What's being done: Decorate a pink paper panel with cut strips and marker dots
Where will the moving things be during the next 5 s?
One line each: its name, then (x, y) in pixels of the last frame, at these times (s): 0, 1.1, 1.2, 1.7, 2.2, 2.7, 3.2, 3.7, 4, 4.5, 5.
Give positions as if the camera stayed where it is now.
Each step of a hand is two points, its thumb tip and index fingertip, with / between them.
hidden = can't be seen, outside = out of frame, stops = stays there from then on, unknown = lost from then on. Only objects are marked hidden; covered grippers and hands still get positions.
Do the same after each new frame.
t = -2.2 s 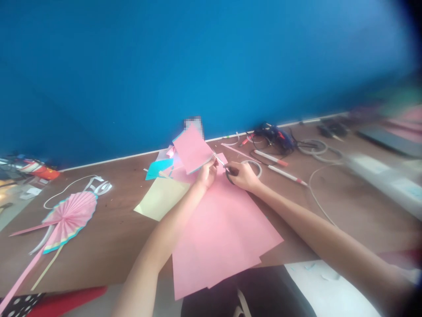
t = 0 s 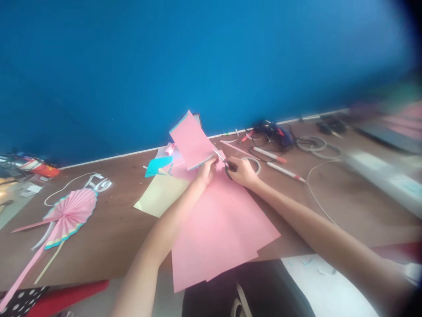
pink paper panel with blue trim: (192, 141) (190, 160) (190, 160) (190, 160) (189, 159) (188, 160) (187, 151) (189, 146) (194, 146) (192, 148) (194, 160)
black-handled scissors: (226, 163) (225, 165) (225, 164) (225, 164) (225, 164) (224, 166) (224, 166) (222, 166) (227, 160) (228, 158) (236, 153)
right hand: (228, 170)/(224, 165) (227, 170)/(223, 165) (227, 170)/(223, 165) (228, 170)/(224, 166) (227, 171)/(223, 167) (229, 171)/(223, 168) (229, 171)/(224, 169) (227, 171)/(223, 170) (231, 167)/(229, 165) (233, 165)/(231, 159) (239, 161)/(236, 153)

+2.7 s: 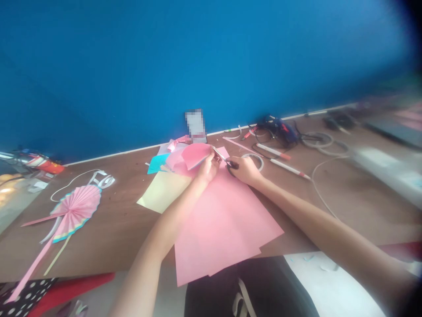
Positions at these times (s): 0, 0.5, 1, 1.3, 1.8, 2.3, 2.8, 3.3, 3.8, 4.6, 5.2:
pink paper panel with blue trim: (190, 156) (189, 148) (191, 142) (196, 142) (194, 144) (196, 156) (198, 159) (198, 159) (200, 161) (205, 177) (210, 177)
black-handled scissors: (228, 162) (227, 162) (225, 163) (230, 156) (231, 154) (239, 149) (233, 156) (236, 154) (237, 148) (233, 153) (239, 164)
left hand: (212, 150)/(213, 147) (213, 151)/(214, 146) (214, 150)/(214, 148) (215, 149)/(216, 149) (219, 152)/(222, 152) (223, 143)/(225, 148) (224, 150)/(222, 151) (188, 132)/(189, 143) (200, 149)/(201, 145) (219, 149)/(217, 148) (209, 147)/(207, 149)
right hand: (231, 168)/(226, 164) (231, 168)/(227, 166) (230, 168)/(226, 167) (234, 164)/(231, 162) (236, 162)/(233, 155) (241, 157)/(239, 149) (239, 162)/(233, 154) (241, 160)/(241, 147) (243, 156)/(245, 145) (241, 158)/(242, 152) (245, 160)/(236, 154)

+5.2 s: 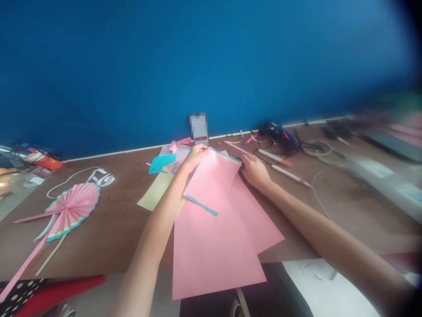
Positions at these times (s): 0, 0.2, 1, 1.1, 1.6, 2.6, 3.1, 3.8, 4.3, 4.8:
pink paper panel with blue trim: (213, 180) (215, 181) (223, 182) (225, 182) (226, 181) (232, 192) (233, 193) (232, 184) stops
left hand: (212, 150)/(210, 153) (211, 150)/(210, 153) (212, 153)/(211, 156) (212, 154)/(212, 156) (213, 154)/(213, 156) (227, 159)/(228, 161) (226, 158)/(227, 161) (220, 155)/(222, 157) (216, 151)/(217, 154) (217, 152)/(217, 155)
right hand: (247, 165)/(238, 158) (246, 159)/(241, 153) (247, 156)/(245, 151) (248, 156)/(246, 150) (249, 155)/(250, 148) (242, 165)/(236, 160) (242, 164)/(236, 162) (242, 163)/(237, 157) (235, 168)/(231, 160) (237, 169)/(230, 161)

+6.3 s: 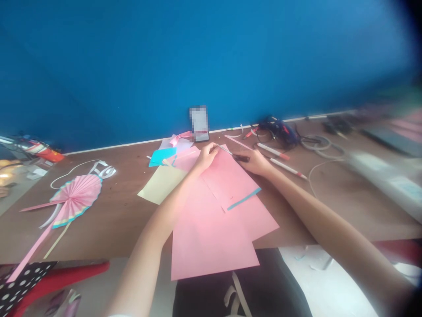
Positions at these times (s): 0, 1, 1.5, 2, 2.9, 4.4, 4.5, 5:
black-handled scissors: (237, 157) (237, 156) (237, 155) (243, 148) (238, 153) (236, 153) (237, 153) (243, 148)
left hand: (219, 147)/(221, 150) (220, 147)/(220, 150) (220, 147)/(220, 150) (223, 151)/(223, 150) (222, 149)/(221, 147) (215, 145)/(217, 147) (211, 144)/(213, 145) (210, 142)/(211, 144)
right hand: (239, 161)/(230, 154) (239, 161)/(232, 154) (240, 160)/(232, 152) (246, 153)/(243, 145) (242, 157)/(237, 149) (242, 156)/(237, 148) (243, 156)/(239, 146) (246, 153)/(249, 140)

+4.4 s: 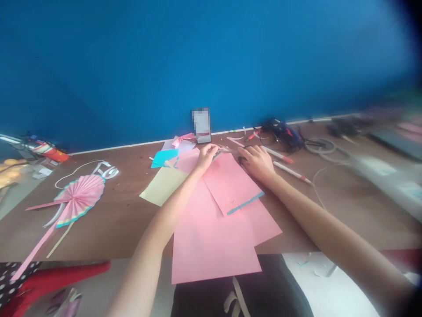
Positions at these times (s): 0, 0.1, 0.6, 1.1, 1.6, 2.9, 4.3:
pink paper panel with blue trim: (231, 183) (233, 182) (234, 179) (218, 190) (211, 194) (221, 167) (232, 183)
black-handled scissors: (239, 155) (240, 155) (246, 150) (245, 151) (238, 157) (245, 152) (245, 152)
left hand: (217, 147)/(219, 149) (214, 145)/(216, 147) (212, 144)/(213, 146) (222, 154)/(222, 151) (221, 150)/(223, 151) (218, 148)/(216, 152) (221, 159)/(217, 160)
right hand: (245, 158)/(239, 150) (245, 158)/(241, 148) (248, 156)/(252, 142) (251, 155)/(247, 154) (242, 158)/(237, 157) (248, 153)/(248, 152) (241, 159)/(234, 156)

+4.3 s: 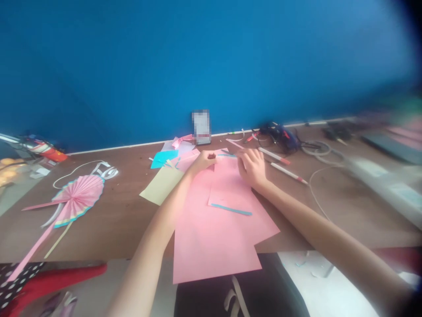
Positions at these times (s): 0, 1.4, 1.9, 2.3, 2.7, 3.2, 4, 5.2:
thin white tape backing strip: hidden hidden hidden hidden hidden (221, 151) (281, 124) (272, 127)
left hand: (221, 160)/(216, 161) (217, 158)/(222, 157) (218, 159)/(222, 159) (218, 157)/(221, 159) (219, 155)/(221, 159) (216, 157)/(215, 160) (212, 154)/(208, 157) (171, 167)/(168, 161)
right hand: (240, 160)/(234, 157) (220, 156)/(216, 155) (223, 157)/(219, 157) (223, 155)/(218, 150) (224, 155)/(219, 149) (226, 154)/(223, 148) (299, 121)/(302, 114) (274, 123)/(273, 118)

